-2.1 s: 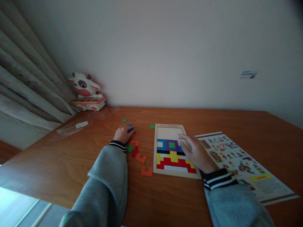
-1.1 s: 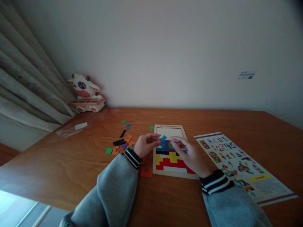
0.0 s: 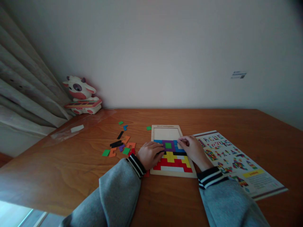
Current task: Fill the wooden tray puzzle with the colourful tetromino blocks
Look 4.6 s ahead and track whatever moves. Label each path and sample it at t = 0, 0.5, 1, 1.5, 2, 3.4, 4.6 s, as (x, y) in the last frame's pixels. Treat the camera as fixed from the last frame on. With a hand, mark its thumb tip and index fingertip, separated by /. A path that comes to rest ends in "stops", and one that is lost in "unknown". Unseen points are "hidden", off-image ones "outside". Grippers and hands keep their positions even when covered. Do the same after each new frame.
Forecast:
green square block: (121, 123) (121, 123) (121, 123) (121, 123) (118, 124) (135, 136) (135, 136)
left hand: (164, 153)/(166, 151) (164, 154)/(166, 151) (162, 150)/(164, 147) (147, 136)/(150, 131) (132, 129)/(130, 125) (127, 144)/(118, 138) (132, 160)/(135, 154)
right hand: (179, 140)/(179, 141) (179, 141)/(177, 141) (180, 140)/(177, 139) (181, 140)/(179, 139) (181, 141)/(179, 140) (181, 141)/(179, 141) (166, 140)/(164, 138)

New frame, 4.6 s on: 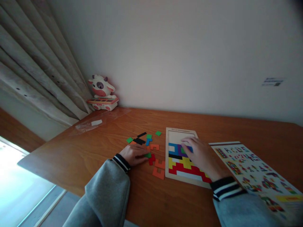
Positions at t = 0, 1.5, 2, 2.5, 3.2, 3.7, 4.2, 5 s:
green square block: (159, 133) (203, 152) (201, 152) (200, 153) (199, 153) (199, 155) stops
green square block: (149, 155) (178, 148) (177, 148) (177, 148) hidden hidden hidden (173, 155)
left hand: (148, 159)/(151, 153) (172, 151)/(175, 149) (173, 153)/(174, 152) (174, 153)/(175, 150) (175, 152)/(179, 146) (178, 154)/(185, 151) (170, 150)/(181, 147) (156, 148)/(162, 145)
right hand: (184, 144)/(181, 142) (199, 147)/(195, 146) (198, 149)/(196, 144) (197, 149)/(196, 147) (198, 147)/(195, 146) (194, 152)/(187, 147) (199, 148)/(192, 146) (210, 157)/(205, 151)

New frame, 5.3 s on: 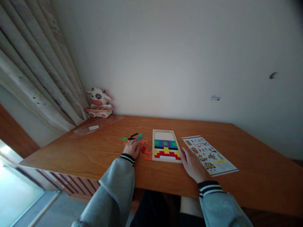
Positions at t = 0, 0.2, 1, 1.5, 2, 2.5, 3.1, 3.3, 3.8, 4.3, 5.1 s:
wooden puzzle tray: (166, 146) (166, 146) (166, 146) (166, 146) (166, 146) (166, 146) (166, 146) (166, 150) (165, 149) (163, 151) (163, 150)
left hand: (138, 146)/(141, 143) (139, 149)/(141, 146) (146, 160)/(138, 149) (145, 160)/(138, 150) (153, 162)/(154, 157) (153, 160)/(155, 160) (154, 158)/(153, 160) (154, 157)/(155, 147) (155, 166)/(156, 150) (151, 169)/(153, 154) (148, 173)/(150, 152)
right hand: (181, 154)/(181, 149) (179, 161)/(182, 153) (176, 168)/(185, 155) (177, 170)/(185, 156) (177, 170)/(184, 156) (177, 170)/(183, 159) (182, 170)/(179, 152) (177, 162)/(175, 143) (175, 169)/(176, 149) (178, 177)/(174, 155) (174, 163)/(174, 151)

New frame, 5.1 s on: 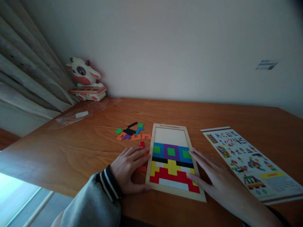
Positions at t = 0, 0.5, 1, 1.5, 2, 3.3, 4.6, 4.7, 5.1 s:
orange U-shaped block: hidden hidden hidden hidden (147, 152) (148, 159) (162, 140) stops
left hand: (148, 189)/(152, 155) (150, 191)/(155, 159) (149, 191)/(155, 159) (144, 166)/(146, 147) (140, 157)/(141, 145) (145, 162)/(149, 156) (130, 148)/(135, 144) (130, 149)/(135, 144) (133, 151)/(138, 146)
right hand: (190, 174)/(188, 152) (190, 176)/(189, 155) (191, 177)/(189, 154) (191, 174)/(190, 148) (194, 177)/(190, 153) (195, 172)/(192, 152) (166, 137)/(163, 136) stops

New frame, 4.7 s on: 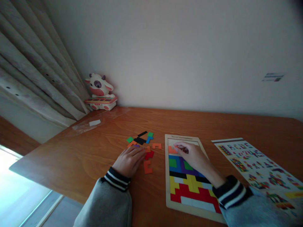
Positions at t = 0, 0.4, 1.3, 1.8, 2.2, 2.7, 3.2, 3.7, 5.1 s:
wooden puzzle tray: (190, 172) (190, 172) (190, 172) (190, 172) (190, 172) (190, 172) (190, 172) (185, 172) (184, 170)
orange U-shaped block: (173, 149) (173, 151) (182, 145) (175, 147) (175, 147) (171, 143) (170, 140) hidden hidden
orange U-shaped block: (157, 146) (157, 146) (157, 146) (157, 146) (157, 146) (157, 146) (157, 146) (157, 146) (169, 140)
left hand: (142, 157)/(147, 153) (145, 160)/(149, 155) (145, 161)/(149, 155) (145, 161)/(150, 155) (146, 161)/(150, 156) (146, 161)/(150, 156) (146, 161)/(150, 156) (152, 179)/(151, 162) (146, 165)/(152, 164)
right hand: (175, 148)/(172, 147) (177, 148)/(174, 147) (180, 146)/(180, 140) (177, 146)/(176, 145) (177, 146)/(176, 143) (174, 153)/(171, 145) (172, 154)/(169, 145) (165, 152)/(164, 145) (172, 142)/(169, 142)

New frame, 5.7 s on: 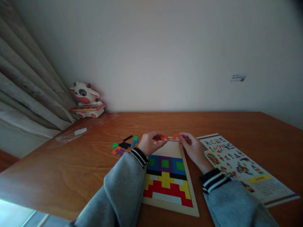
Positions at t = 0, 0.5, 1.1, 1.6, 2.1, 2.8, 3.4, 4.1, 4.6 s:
orange U-shaped block: (176, 136) (170, 145) (173, 145) stops
left hand: (166, 142)/(164, 137) (166, 146)/(166, 144) (163, 151)/(164, 146) (162, 154)/(163, 145) (156, 147)/(157, 142) (154, 151)/(157, 145) (155, 149)/(157, 144) (138, 141)/(136, 137) (137, 144)/(136, 139)
right hand: (180, 136)/(179, 135) (176, 142)/(174, 142) (177, 142)/(175, 141) (176, 150)/(169, 141) (178, 144)/(174, 137) (176, 148)/(170, 141) (175, 149)/(169, 140) (178, 144)/(175, 140) (177, 144)/(175, 139)

